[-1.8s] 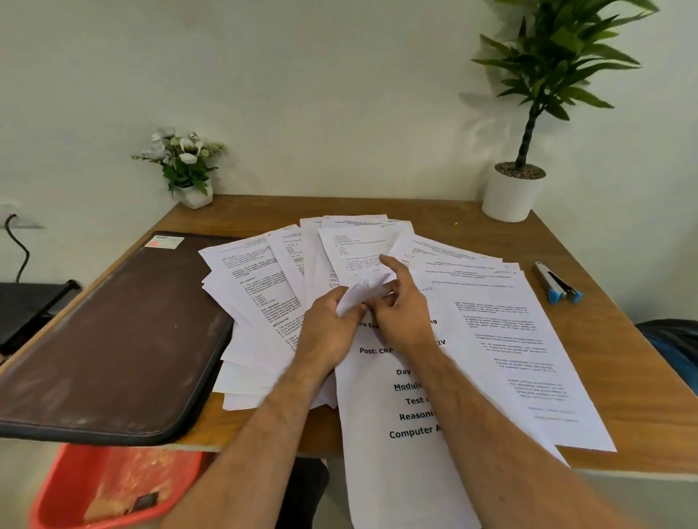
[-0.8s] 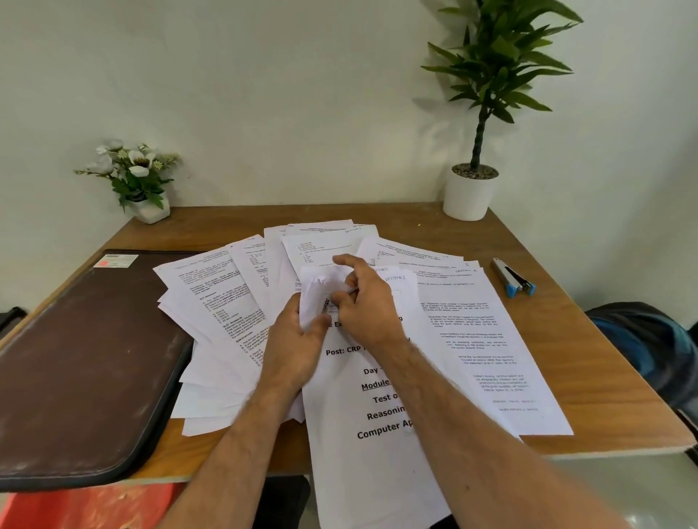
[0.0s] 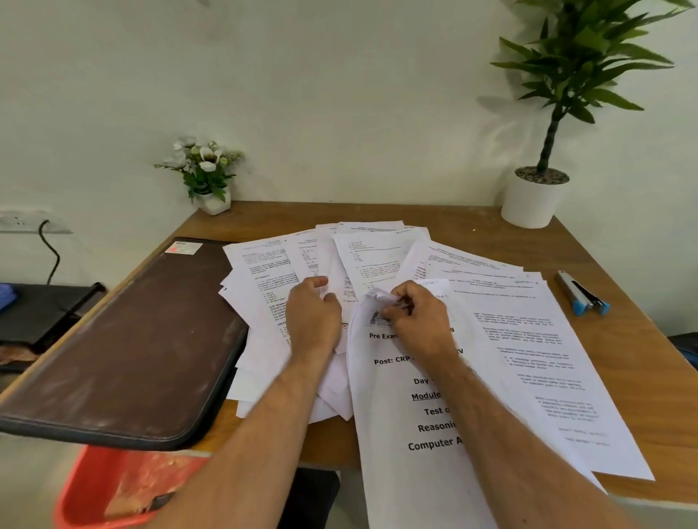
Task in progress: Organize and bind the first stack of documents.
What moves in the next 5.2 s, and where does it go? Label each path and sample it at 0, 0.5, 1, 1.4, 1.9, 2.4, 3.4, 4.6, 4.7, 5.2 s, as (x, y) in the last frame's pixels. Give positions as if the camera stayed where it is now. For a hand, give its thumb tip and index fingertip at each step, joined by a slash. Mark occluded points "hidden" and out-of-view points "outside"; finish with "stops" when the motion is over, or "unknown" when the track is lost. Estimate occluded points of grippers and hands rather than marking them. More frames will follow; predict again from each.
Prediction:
document stack with printed cover page: (428, 401) (418, 398) (418, 390) (420, 396) (419, 393) (421, 395) (348, 251) (420, 361) (412, 376) (409, 398)
printed sheet with dense paragraphs: (273, 292) (283, 291) (281, 276) (284, 276) (301, 254) (347, 244) (313, 105) (302, 223) (319, 238) (358, 286)
left hand: (329, 293)/(324, 279) (347, 310)/(343, 281) (333, 295)/(298, 279) (327, 300)/(263, 274) (292, 269)/(280, 254) (345, 272)/(331, 252) (251, 178)/(268, 149) (358, 302)/(373, 279) (355, 310)/(370, 296) (356, 313)/(341, 270)
right hand: (386, 311)/(390, 306) (389, 307)/(392, 299) (388, 306)/(391, 300) (383, 313)/(384, 305) (384, 310)/(385, 303) (388, 308)/(390, 305) (394, 132)/(378, 102) (354, 225)/(349, 208) (362, 254)/(360, 242) (363, 308)/(361, 302)

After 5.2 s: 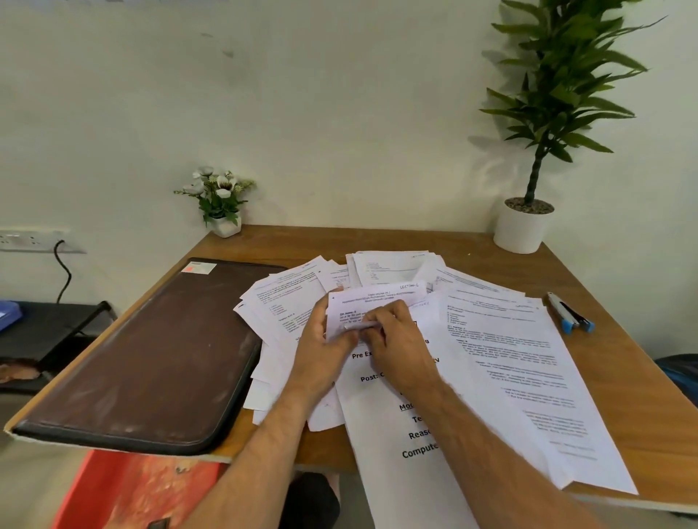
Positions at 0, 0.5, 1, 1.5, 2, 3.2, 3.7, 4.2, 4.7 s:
document stack with printed cover page: (410, 408) (390, 410) (396, 412) (395, 408) (396, 408) (386, 387) (347, 295) (345, 246) (438, 322)
printed sheet with dense paragraphs: (365, 303) (350, 318) hidden hidden hidden hidden hidden hidden hidden
printed question sheet: (290, 308) (290, 308) (290, 308) (299, 306) (303, 304) (323, 288) hidden hidden hidden
left hand: (362, 329)/(348, 290) (326, 321)/(325, 301) (338, 344)/(356, 330) (287, 328)/(272, 299) (292, 304)/(267, 293) (308, 294)/(305, 292) (319, 216)/(328, 216) (307, 160)/(315, 100) (369, 250)/(369, 232)
right hand: (368, 325)/(366, 320) (379, 342)/(372, 331) (369, 333)/(368, 298) (367, 328)/(361, 324) (369, 328)/(361, 324) (382, 310)/(369, 301) (367, 219)/(355, 206) (379, 142)/(374, 99) (376, 211)/(368, 202)

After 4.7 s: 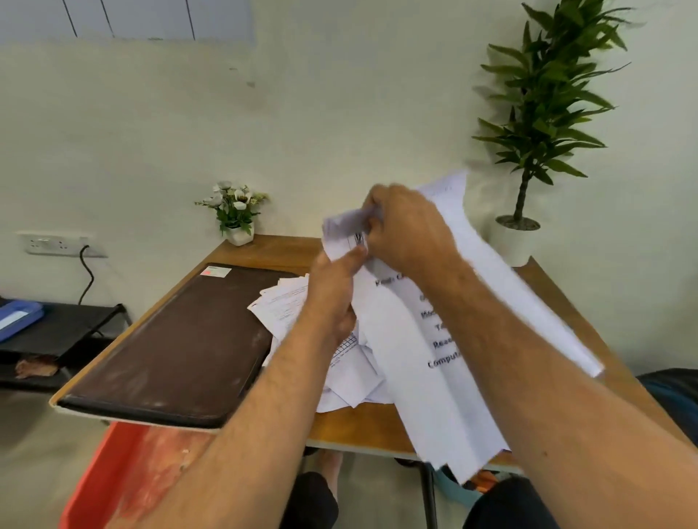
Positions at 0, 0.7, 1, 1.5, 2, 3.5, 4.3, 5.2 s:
document stack with printed cover page: (428, 316) (385, 395) (386, 394) (382, 390) (386, 395) (382, 390) (382, 380) (383, 387)
printed sheet with grid: (286, 311) (305, 305) (308, 306) (350, 295) (343, 297) hidden hidden hidden
printed text sheet: hidden hidden hidden (301, 297) (302, 291) (335, 286) hidden hidden
printed text sheet: hidden hidden hidden hidden hidden hidden (314, 293) (330, 281)
left hand: (370, 254)/(370, 239) (304, 328)/(272, 302) (287, 318)/(243, 305) (347, 324)/(350, 326) (313, 309)/(282, 297) (315, 304)/(313, 308) (335, 332)/(338, 333) (304, 290)/(297, 288)
right hand: (376, 222)/(369, 214) (370, 322)/(357, 317) (371, 321)/(360, 317) (374, 326)/(373, 286) (375, 325)/(366, 321) (371, 336)/(365, 322) (358, 330)/(374, 286) (366, 337)/(368, 318)

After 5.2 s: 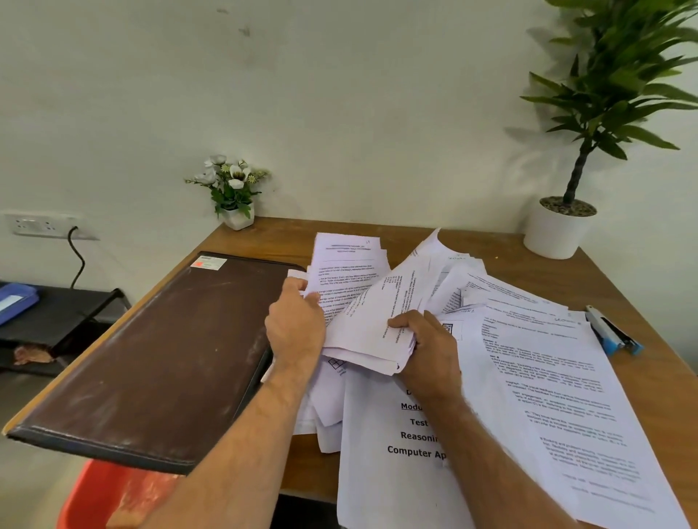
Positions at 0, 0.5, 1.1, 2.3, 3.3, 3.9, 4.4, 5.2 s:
printed text sheet: (345, 278) (363, 277) hidden hidden hidden hidden hidden hidden
printed text sheet: hidden (311, 292) (311, 292) (367, 278) hidden hidden hidden hidden
printed question sheet: hidden hidden hidden hidden (335, 290) (339, 293) (342, 292) (378, 295)
left hand: (312, 289)/(305, 286) (341, 313)/(347, 296) (377, 315)/(354, 286) (349, 297)/(339, 297) (349, 335)/(372, 334) (328, 312)/(294, 283) (323, 308)/(284, 283) (370, 346)/(379, 353)
right hand: (389, 349)/(391, 326) (403, 337)/(417, 281) (390, 344)/(401, 331) (398, 351)/(397, 331) (397, 344)/(391, 321) (395, 350)/(392, 330) (396, 353)/(391, 332) (387, 343)/(399, 309)

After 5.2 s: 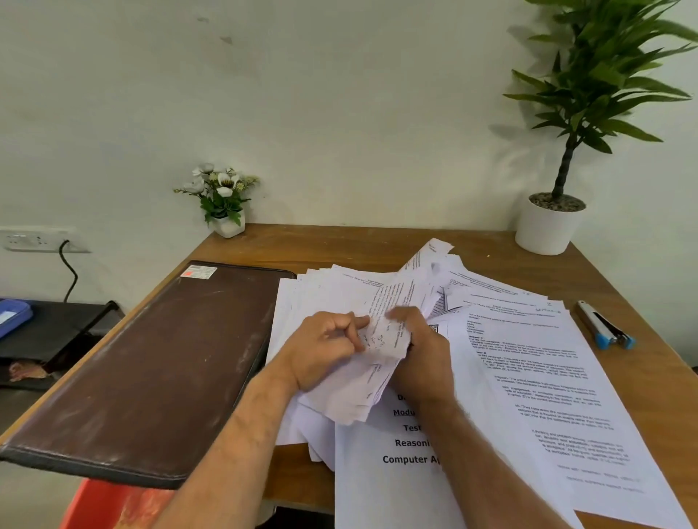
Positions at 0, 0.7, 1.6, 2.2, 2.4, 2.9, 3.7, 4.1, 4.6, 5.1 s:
document stack with printed cover page: (406, 419) (408, 411) (405, 411) (401, 377) (392, 335) (419, 254) (445, 405) (430, 418) (428, 414) (446, 416)
mostly blank sheet with header: (311, 300) (326, 287) (318, 288) (299, 239) (298, 199) (282, 93) hidden hidden hidden hidden
left hand: (360, 349)/(369, 356) (287, 302)/(282, 299) (279, 304)/(274, 295) (267, 250)/(275, 253) (259, 211)/(277, 229) (286, 127)/(327, 108) (383, 359)/(380, 325) (377, 372)/(378, 353) (384, 383)/(386, 369) (392, 388)/(395, 351)
right hand: (377, 345)/(388, 310) (398, 341)/(393, 329) (387, 346)/(387, 324) (395, 284)/(392, 272) (401, 233)/(397, 219) (438, 29)/outside (477, 311)/(508, 253) (472, 376)/(480, 347) (469, 373)/(464, 357) (490, 389)/(483, 364)

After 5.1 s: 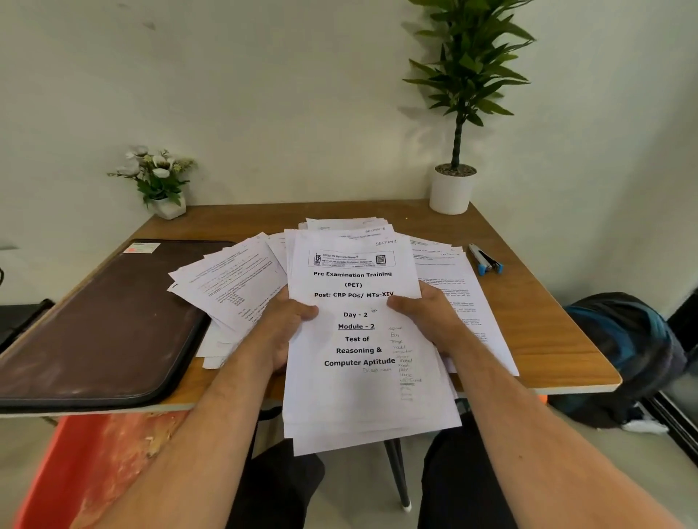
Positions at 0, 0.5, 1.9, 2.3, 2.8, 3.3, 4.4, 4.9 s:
document stack with printed cover page: (360, 330) (354, 222) (373, 235) (378, 224) (373, 250) (378, 253) (415, 324) (421, 337)
left hand: (317, 316)/(320, 288) (305, 218)/(304, 193) (319, 143)/(328, 164) (321, 161)/(332, 176) (332, 216)/(335, 208) (307, 135)/(319, 127) (356, 252)/(361, 244) (360, 260)/(359, 251)
right hand: (389, 303)/(385, 288) (392, 207)/(391, 193) (418, 165)/(420, 160) (413, 176)/(418, 163) (403, 224)/(409, 209) (409, 218)/(412, 200) (440, 263)/(439, 257) (443, 297)/(445, 288)

